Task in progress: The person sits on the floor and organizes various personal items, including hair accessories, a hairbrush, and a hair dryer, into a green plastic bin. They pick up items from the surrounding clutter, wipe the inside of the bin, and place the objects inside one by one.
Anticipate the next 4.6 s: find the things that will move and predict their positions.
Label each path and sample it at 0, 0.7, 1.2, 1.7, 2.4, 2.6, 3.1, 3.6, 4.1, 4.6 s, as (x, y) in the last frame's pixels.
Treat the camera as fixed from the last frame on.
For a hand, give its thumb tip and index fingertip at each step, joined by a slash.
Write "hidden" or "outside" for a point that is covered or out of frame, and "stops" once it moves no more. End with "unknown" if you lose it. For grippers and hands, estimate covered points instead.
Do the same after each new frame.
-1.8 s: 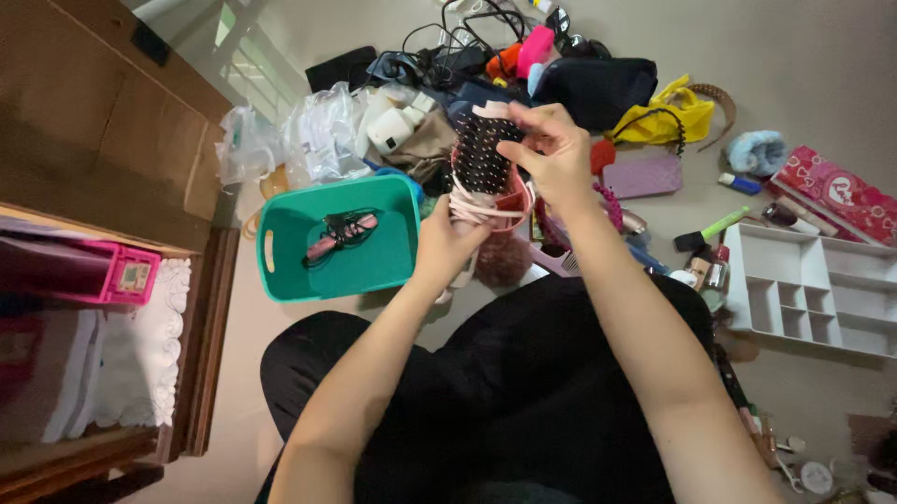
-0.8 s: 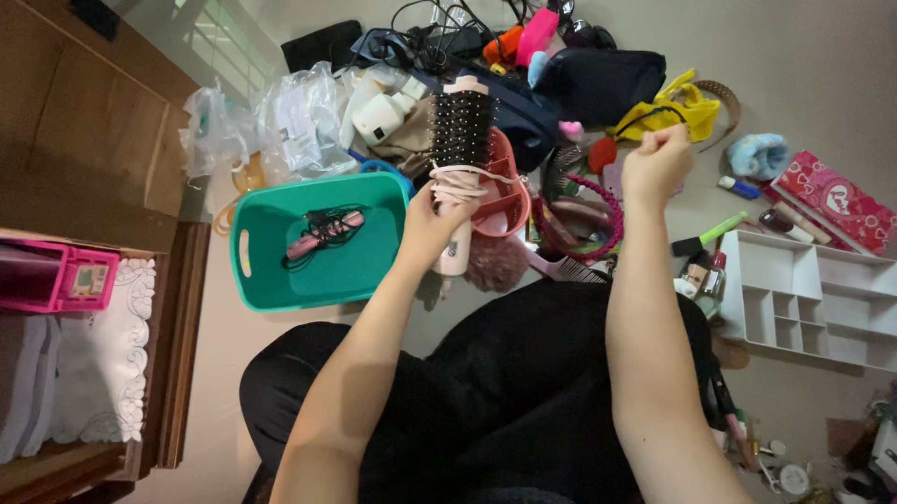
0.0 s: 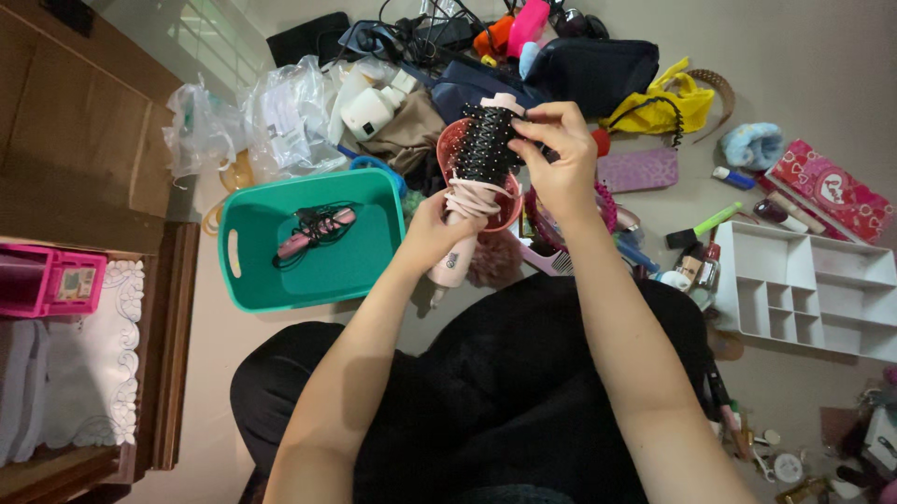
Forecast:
pale pink hot-air brush with black bristles: (475, 189) (474, 186) (424, 163) (460, 179) (463, 189) (458, 182) (444, 176) (448, 178) (461, 187) (473, 188)
left hand: (482, 222)/(481, 197) (478, 219)/(477, 201) (436, 191)/(436, 179) (470, 212)/(466, 187) (477, 214)/(466, 195) (471, 210)/(462, 193) (460, 200)/(447, 185) (462, 204)/(452, 188) (473, 213)/(458, 191) (476, 217)/(478, 203)
right hand: (513, 143)/(517, 128) (544, 128)/(546, 135) (668, 107)/(669, 109) (491, 169)/(500, 122) (494, 169)/(497, 165) (492, 166)/(494, 167) (520, 169)/(518, 167) (516, 151)/(512, 130) (494, 172)/(496, 171) (684, 144)/(682, 145)

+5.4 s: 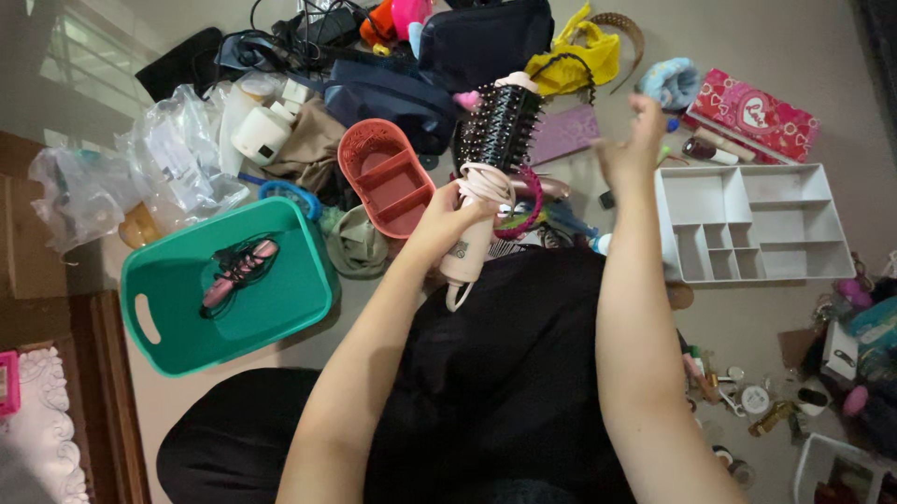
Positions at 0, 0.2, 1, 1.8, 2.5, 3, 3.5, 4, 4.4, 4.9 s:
pale pink hot-air brush with black bristles: (486, 176) (480, 175) (446, 169) (441, 188) (445, 181) (447, 184) (378, 178) (419, 191) (434, 194) (439, 193)
left hand: (492, 205)/(492, 192) (486, 207)/(485, 194) (455, 200)/(459, 186) (429, 216)/(461, 214) (445, 210)/(451, 186) (435, 216)/(454, 198) (353, 205)/(405, 196) (400, 214)/(437, 217) (427, 219)/(448, 222) (435, 210)/(452, 202)
right hand: (605, 128)/(624, 108) (538, 124)/(548, 83) (516, 129)/(519, 138) (455, 161)/(475, 127) (499, 146)/(502, 143) (500, 128)/(504, 138) (631, 121)/(634, 114) (444, 177)/(452, 121) (460, 158)/(462, 146) (508, 131)/(509, 139)

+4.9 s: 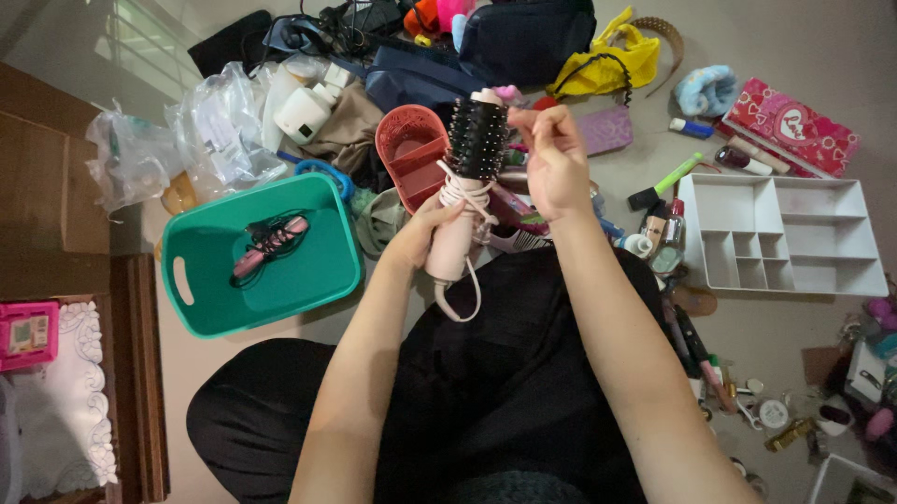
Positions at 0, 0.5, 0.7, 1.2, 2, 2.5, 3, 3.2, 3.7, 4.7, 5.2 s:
pale pink hot-air brush with black bristles: (467, 183) (421, 177) (425, 179) (438, 186) (437, 179) (447, 195) (402, 170) (393, 170) (420, 183) (438, 194) (448, 195)
left hand: (462, 199)/(478, 194) (396, 192)/(442, 187) (398, 198)/(446, 196) (419, 202)/(453, 193) (429, 196)/(448, 175) (420, 189)/(466, 195) (387, 179)/(424, 168) (368, 168)/(411, 161) (416, 188)/(442, 183) (445, 202)/(456, 193) (456, 202)/(460, 190)
right hand: (540, 124)/(541, 132) (578, 125)/(581, 133) (588, 138)/(594, 107) (474, 173)/(487, 147) (483, 164)/(484, 165) (503, 138)/(511, 146) (512, 152)/(514, 155) (502, 151)/(506, 154) (463, 182)/(455, 182) (464, 187)/(462, 163) (482, 159)/(484, 156)

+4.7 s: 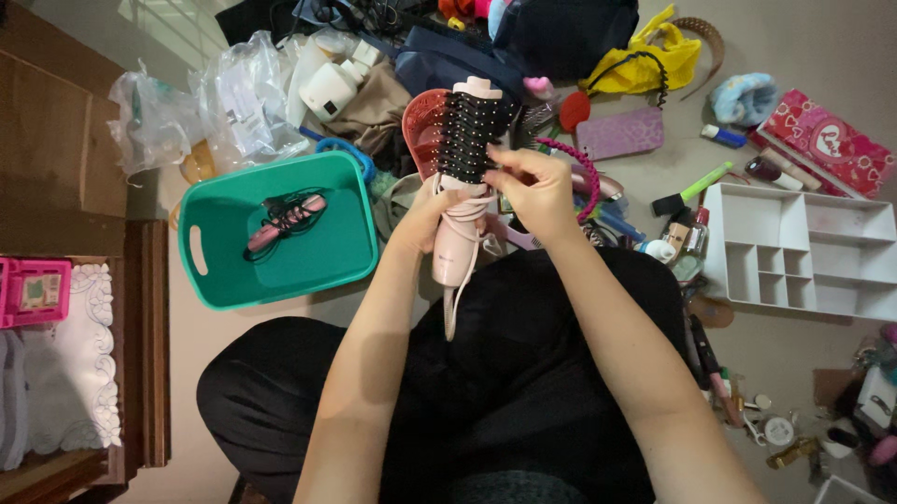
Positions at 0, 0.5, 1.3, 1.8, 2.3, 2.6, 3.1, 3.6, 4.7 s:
pale pink hot-air brush with black bristles: (461, 183) (471, 185) (499, 162) (502, 161) (512, 162) (479, 145) (466, 161) (462, 182) (432, 173)
left hand: (469, 192)/(479, 183) (479, 193)/(484, 180) (516, 167)/(512, 162) (516, 170)/(515, 152) (524, 168)/(517, 159) (479, 148)/(486, 137) (445, 158)/(488, 160) (442, 173)/(485, 178) (407, 166)/(470, 165)
right hand: (490, 178)/(489, 154) (510, 150)/(512, 148) (645, 134)/(660, 110) (534, 134)/(561, 89) (559, 139)/(573, 116) (627, 134)/(636, 125) (570, 121)/(598, 78) (497, 151)/(504, 124) (646, 97)/(658, 97)

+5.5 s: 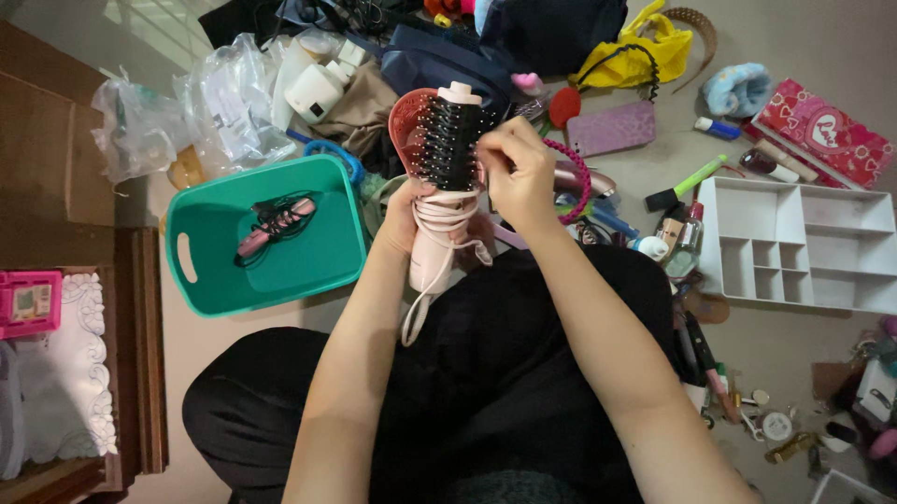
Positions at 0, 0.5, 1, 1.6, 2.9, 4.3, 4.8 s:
pale pink hot-air brush with black bristles: (443, 192) (418, 189) (419, 184) (218, 208) (211, 157) (192, 192) (201, 207)
small pink hair straightener with black cord: (276, 227) (276, 227) (276, 227) (276, 227) (276, 227) (270, 192) (266, 203)
left hand: (425, 185)/(468, 184) (389, 184)/(457, 181) (407, 179)/(429, 182) (155, 232)/(174, 237) (144, 207)/(166, 216) (219, 206)/(189, 202) (229, 214)/(248, 211)
right hand: (480, 152)/(482, 150) (526, 117)/(527, 128) (476, 155)/(451, 150) (280, 253)/(241, 213) (258, 217)/(242, 166) (266, 225)/(255, 193) (262, 247)/(242, 185)

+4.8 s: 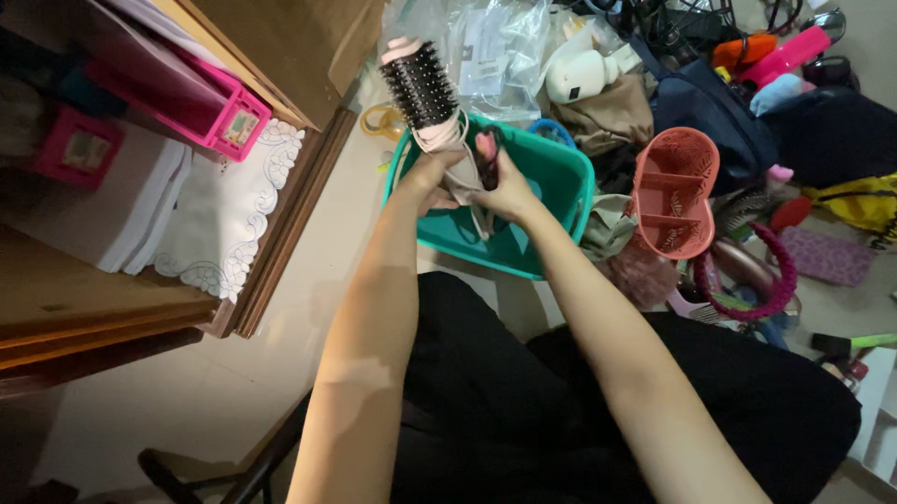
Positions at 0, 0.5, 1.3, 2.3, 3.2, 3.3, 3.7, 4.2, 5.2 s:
pale pink hot-air brush with black bristles: (442, 133) (466, 148) (468, 168) stops
small pink hair straightener with black cord: (486, 157) (518, 161) (513, 176) (505, 199) hidden hidden hidden hidden hidden
white compact hair dryer: (577, 74) (577, 74) (577, 74) (577, 74) (570, 78) (605, 76) (666, 134) (592, 191) (626, 251)
left hand: (465, 153)/(467, 155) (460, 204)/(470, 173) (470, 208)/(470, 191) (485, 213)/(481, 204) (556, 133)/(551, 131) (551, 130)/(550, 120) (608, 159)/(592, 106) (584, 207)/(604, 160) (632, 282)/(639, 235)
right hand: (469, 195)/(486, 133) (492, 208)/(501, 161) (504, 191)/(510, 162) (505, 200)/(497, 168) (570, 75)/(589, 60) (625, 64)/(610, 62) (748, 110)/(662, 106) (594, 218)/(609, 197) (656, 204)/(671, 203)

